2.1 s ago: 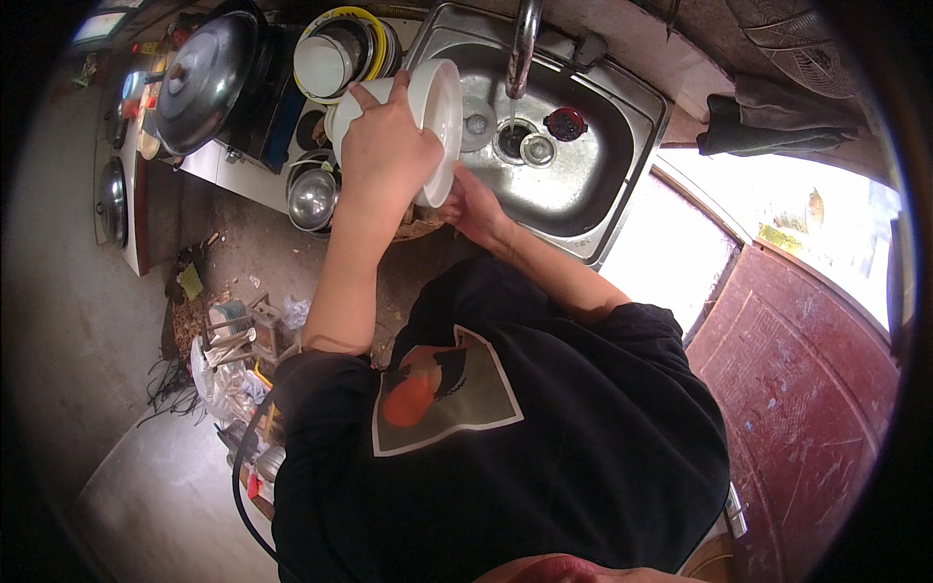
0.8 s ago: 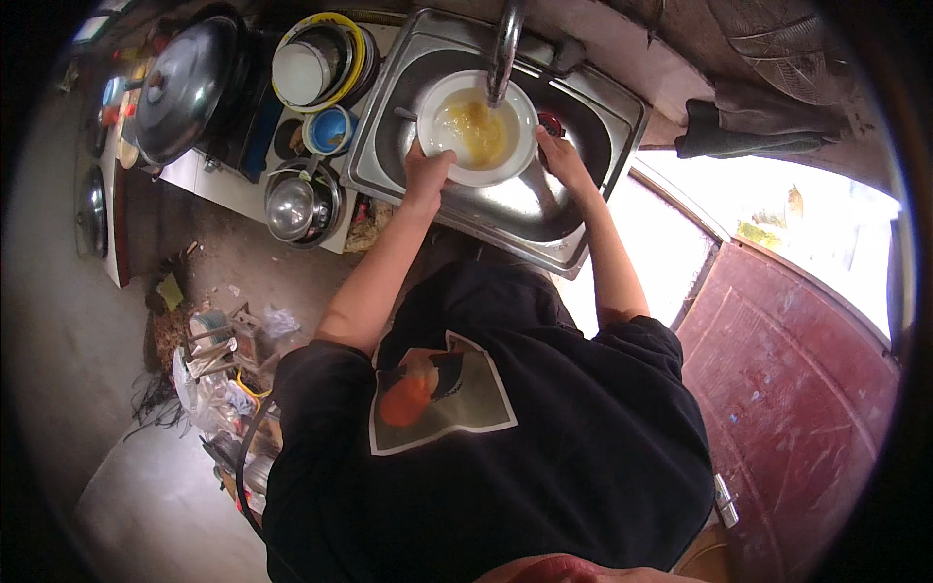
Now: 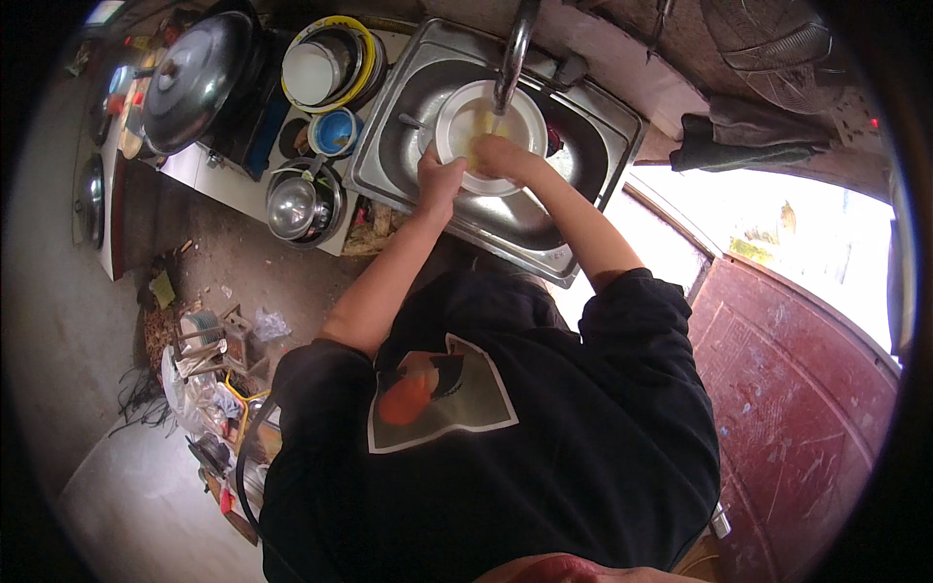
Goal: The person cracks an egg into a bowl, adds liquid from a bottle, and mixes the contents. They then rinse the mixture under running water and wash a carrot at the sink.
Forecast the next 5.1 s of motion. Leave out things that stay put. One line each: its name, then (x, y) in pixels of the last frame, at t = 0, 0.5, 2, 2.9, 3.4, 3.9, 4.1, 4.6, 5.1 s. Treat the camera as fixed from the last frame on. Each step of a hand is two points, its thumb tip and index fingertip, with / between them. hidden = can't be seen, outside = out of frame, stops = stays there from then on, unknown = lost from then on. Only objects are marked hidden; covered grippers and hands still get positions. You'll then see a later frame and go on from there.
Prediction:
white ceramic pot: (490, 137) (498, 136) (494, 143) (491, 141) (497, 146) (502, 150) (506, 154) (516, 159) (527, 169)
left hand: (465, 162)/(457, 137) (471, 158)/(464, 136) (467, 165)/(462, 143) (462, 164)/(458, 140) (469, 168)/(463, 146) (473, 172)/(467, 150) (476, 173)/(471, 148) (486, 177)/(488, 159) (499, 187)/(503, 180)
right hand: (478, 166)/(478, 157) (481, 144)/(487, 140) (486, 156)/(485, 152) (501, 151)/(489, 140) (515, 151)/(507, 145) (579, 137)/(575, 132) (587, 134)/(578, 136) (573, 141)/(566, 133) (582, 141)/(576, 130)

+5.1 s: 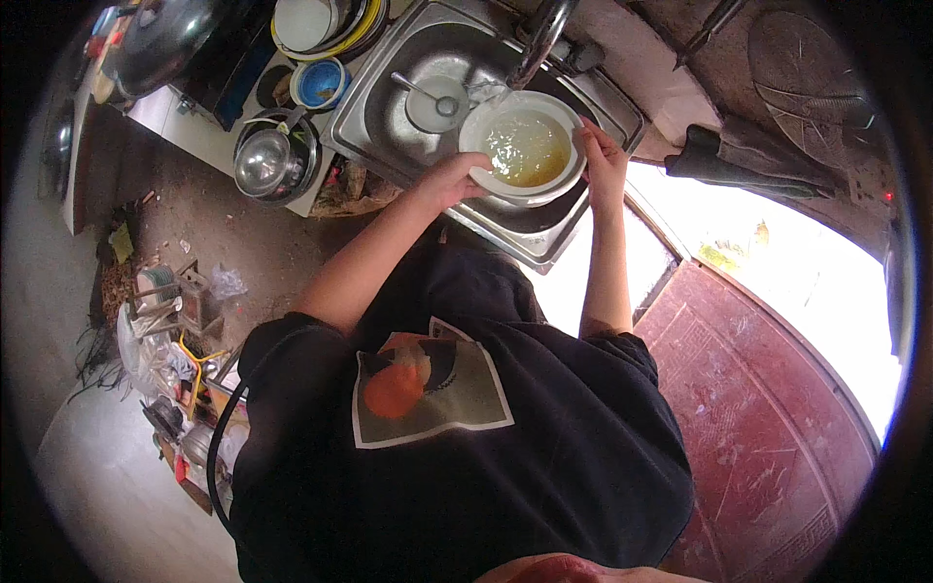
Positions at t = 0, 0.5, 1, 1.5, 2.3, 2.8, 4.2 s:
white ceramic pot: (522, 149) (526, 162) (536, 176) (545, 185) (551, 188) stops
left hand: (491, 163)/(494, 156) (495, 176)/(499, 169) (505, 186)/(509, 185) (511, 196)/(516, 195) (513, 199)/(516, 203) (513, 199)/(518, 204) (510, 198)/(520, 214)
right hand: (586, 130)/(580, 118) (588, 131)/(579, 121) (596, 139)/(588, 129) (603, 143)/(592, 134) (609, 139)/(596, 135) (609, 136)/(597, 134) (603, 133)/(592, 134)

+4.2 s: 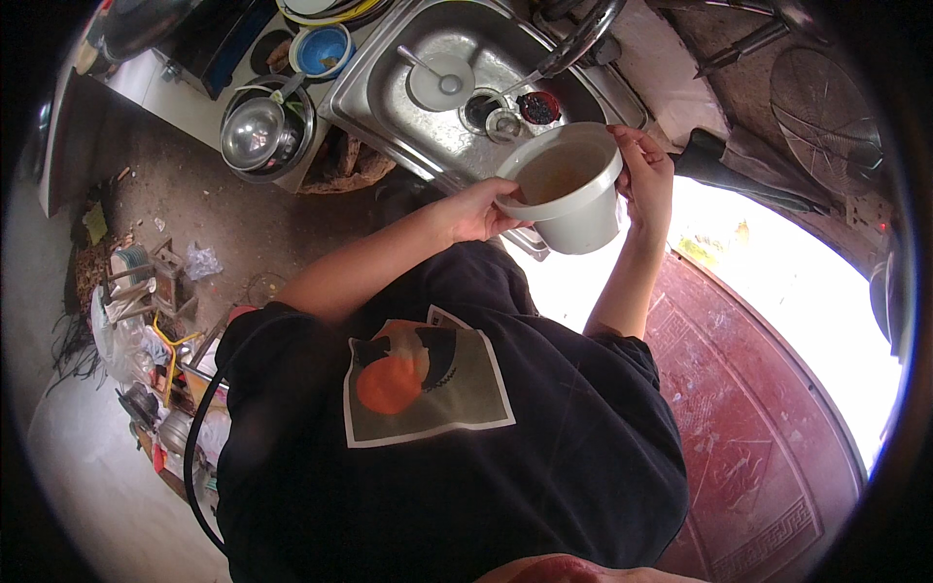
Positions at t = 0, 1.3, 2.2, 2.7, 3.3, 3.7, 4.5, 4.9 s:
white ceramic pot: (563, 185) (466, 127) (528, 120) (516, 108) (508, 114) (491, 123) (470, 141) (466, 145)
left hand: (518, 184)/(526, 201) (429, 146)/(422, 121) (494, 134)/(493, 120) (481, 119)/(474, 96) (483, 113)/(471, 100) (478, 97)/(459, 110) (474, 94)/(431, 109) (480, 90)/(436, 107)
right hand: (622, 130)/(610, 129) (562, 82)/(546, 69) (594, 111)/(587, 97) (578, 108)/(575, 94) (568, 114)/(564, 103) (542, 127)/(527, 126) (519, 146)/(502, 153) (509, 156)/(493, 160)

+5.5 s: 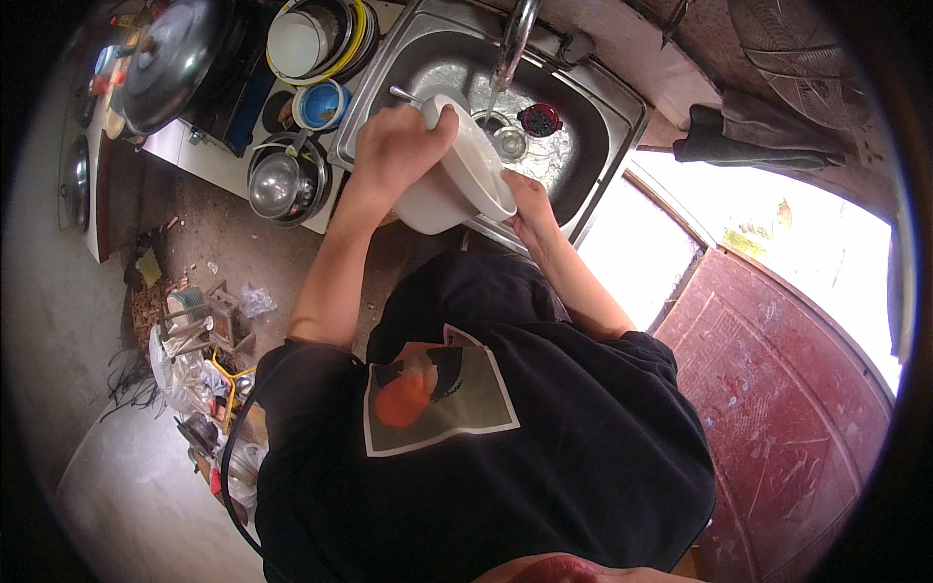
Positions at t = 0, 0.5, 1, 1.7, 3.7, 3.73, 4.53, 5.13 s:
white ceramic pot: (452, 169) (457, 161) (444, 173) (443, 175) (405, 201) (401, 208) (369, 427) (491, 501)
left hand: (450, 111)/(417, 137) (443, 113)/(412, 136) (454, 109)/(415, 137) (454, 110)/(418, 140) (388, 242)/(377, 221) (385, 248)/(373, 226) (393, 448)/(382, 440) (507, 500)/(505, 498)
right hand: (507, 172)/(492, 178) (512, 163)/(494, 168) (493, 176)/(478, 182) (493, 178)/(480, 187) (499, 109)/(474, 115) (502, 105)/(479, 108) (554, 43)/(553, 21) (333, 335)/(330, 322)

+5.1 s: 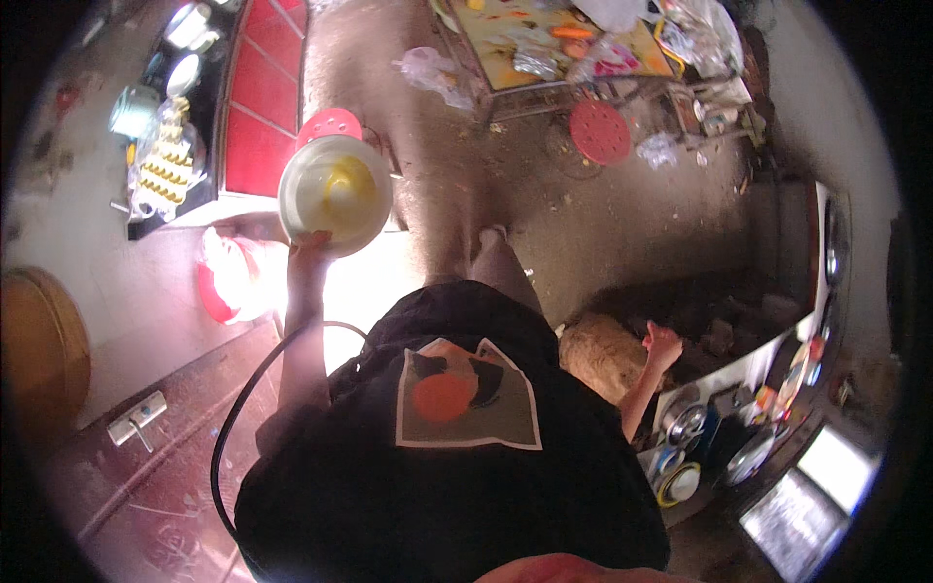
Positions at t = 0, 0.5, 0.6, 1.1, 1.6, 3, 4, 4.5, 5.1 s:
white ceramic pot: (335, 195) (285, 153) (278, 128) (262, 7) outside (175, 25) (186, 30) (171, 15) (171, 15)
left hand: (324, 233)/(321, 218) (297, 183)/(293, 180) (287, 154)/(283, 153) (259, 20)/(259, 23) outside (175, 27)/(172, 38) (187, 34)/(186, 46) (128, 2)/(118, 11) unknown
right hand: (647, 326)/(650, 337) (581, 68)/(582, 57) (548, 39)/(546, 28) outside outside (181, 9)/(179, 15) (190, 15)/(189, 19) (198, 6)/(187, 11) outside

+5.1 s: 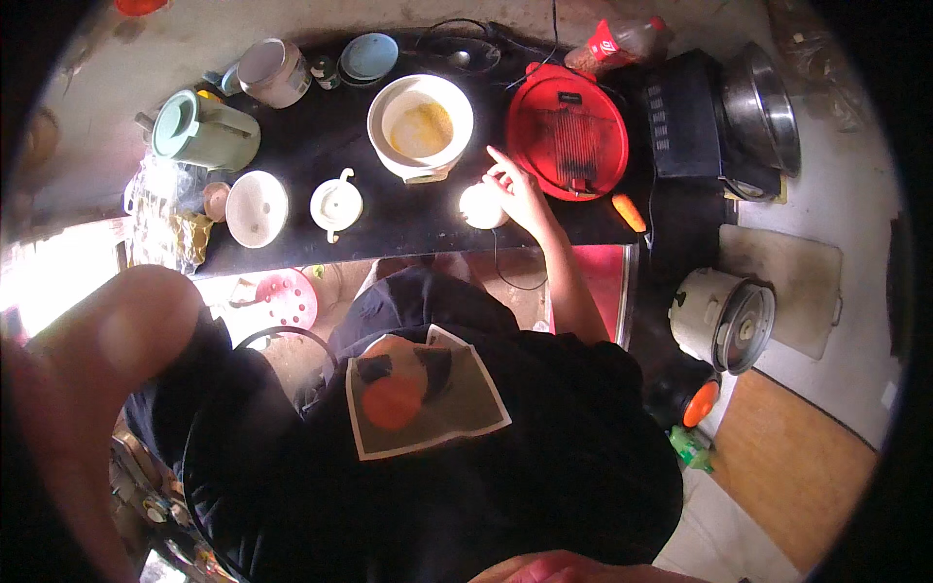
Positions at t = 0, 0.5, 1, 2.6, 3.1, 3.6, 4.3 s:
right hand: (489, 180)/(491, 147) (488, 195)/(488, 159) (489, 203)/(489, 165) (844, 404)/(887, 328) unknown

